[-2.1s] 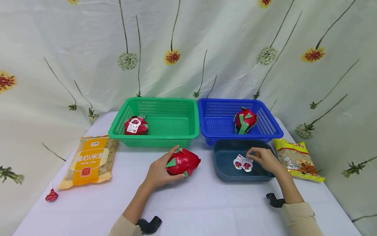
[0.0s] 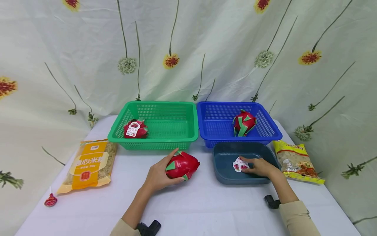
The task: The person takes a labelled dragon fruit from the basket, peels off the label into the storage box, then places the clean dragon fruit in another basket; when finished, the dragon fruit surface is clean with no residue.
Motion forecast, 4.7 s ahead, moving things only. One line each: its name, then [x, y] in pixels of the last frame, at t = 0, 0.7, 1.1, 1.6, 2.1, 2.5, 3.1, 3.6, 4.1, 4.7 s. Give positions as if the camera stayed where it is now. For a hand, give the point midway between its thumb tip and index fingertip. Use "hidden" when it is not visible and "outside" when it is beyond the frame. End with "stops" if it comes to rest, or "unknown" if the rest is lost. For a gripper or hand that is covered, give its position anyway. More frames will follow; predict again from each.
red dragon fruit with green scales: [182, 166] [182, 166] [182, 166] [192, 160] [216, 104] [224, 102] [217, 119] [219, 124] stops
left hand: [174, 163] [174, 163] [173, 163] [183, 155] [205, 99] [214, 97] [214, 111] [215, 118] [216, 117] [217, 115]
right hand: [233, 164] [257, 134] [262, 131] stops

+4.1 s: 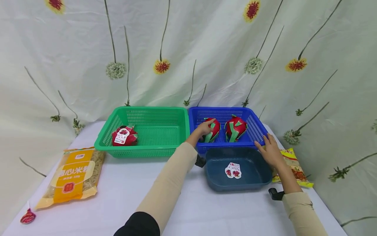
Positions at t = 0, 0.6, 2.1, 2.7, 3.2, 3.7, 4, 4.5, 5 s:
left hand: [207, 122] [209, 120] [109, 145] [108, 144] [108, 145] [108, 147] stops
right hand: [252, 138] [252, 138] [241, 137] [161, 123] [130, 116] [121, 125] [118, 127] [116, 131] [117, 131]

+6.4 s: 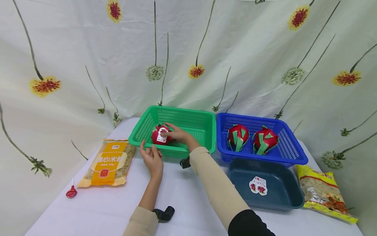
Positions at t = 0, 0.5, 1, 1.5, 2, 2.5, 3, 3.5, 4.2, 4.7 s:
red dragon fruit with long green tips: [161, 136] [164, 135] [176, 134] [175, 134] [173, 133] [173, 134] [173, 133] [174, 133] [177, 119] [203, 126]
white and red fruit label: [163, 134] [166, 134] [180, 129] [179, 130] [178, 130] [177, 129] [177, 128] [178, 128] [183, 116] [214, 126]
right hand: [156, 128] [157, 129] [173, 127] [172, 129] [170, 129] [170, 127] [169, 126] [169, 126] [173, 112] [203, 120]

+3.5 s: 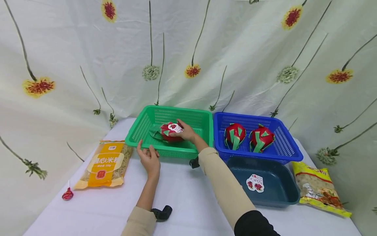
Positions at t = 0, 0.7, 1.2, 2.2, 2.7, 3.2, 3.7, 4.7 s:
red dragon fruit with long green tips: [171, 132] [174, 119] [199, 125] [197, 179] [196, 176] [194, 178] [192, 181] [190, 180]
white and red fruit label: [175, 128] [179, 115] [210, 125] [205, 178] [203, 175] [202, 177] [198, 180] [196, 179]
left hand: [139, 142] [139, 141] [140, 140] [140, 140] [139, 141] [174, 156] [185, 179] [183, 178]
right hand: [166, 126] [170, 112] [199, 119] [195, 174] [196, 174] [194, 176] [191, 179] [196, 173]

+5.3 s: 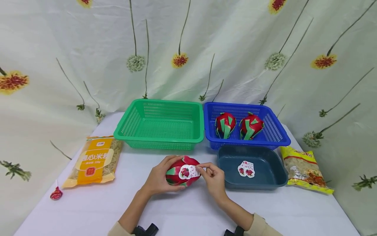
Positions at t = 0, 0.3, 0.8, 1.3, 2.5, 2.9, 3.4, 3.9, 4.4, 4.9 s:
white and red fruit label: [189, 172] [189, 171] [246, 155] [249, 167] [245, 169] stops
right hand: [190, 167] [190, 168] [251, 150] [245, 163] [237, 166] [237, 166] [237, 167] [236, 168] [237, 168] [262, 143]

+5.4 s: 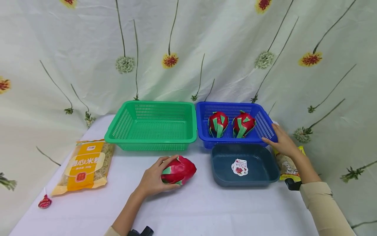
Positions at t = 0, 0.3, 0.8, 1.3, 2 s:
red dragon fruit with long green tips: [178, 171] [179, 171] [212, 129] [241, 123] [237, 131]
left hand: [171, 170] [172, 170] [204, 130] [234, 120] [231, 126]

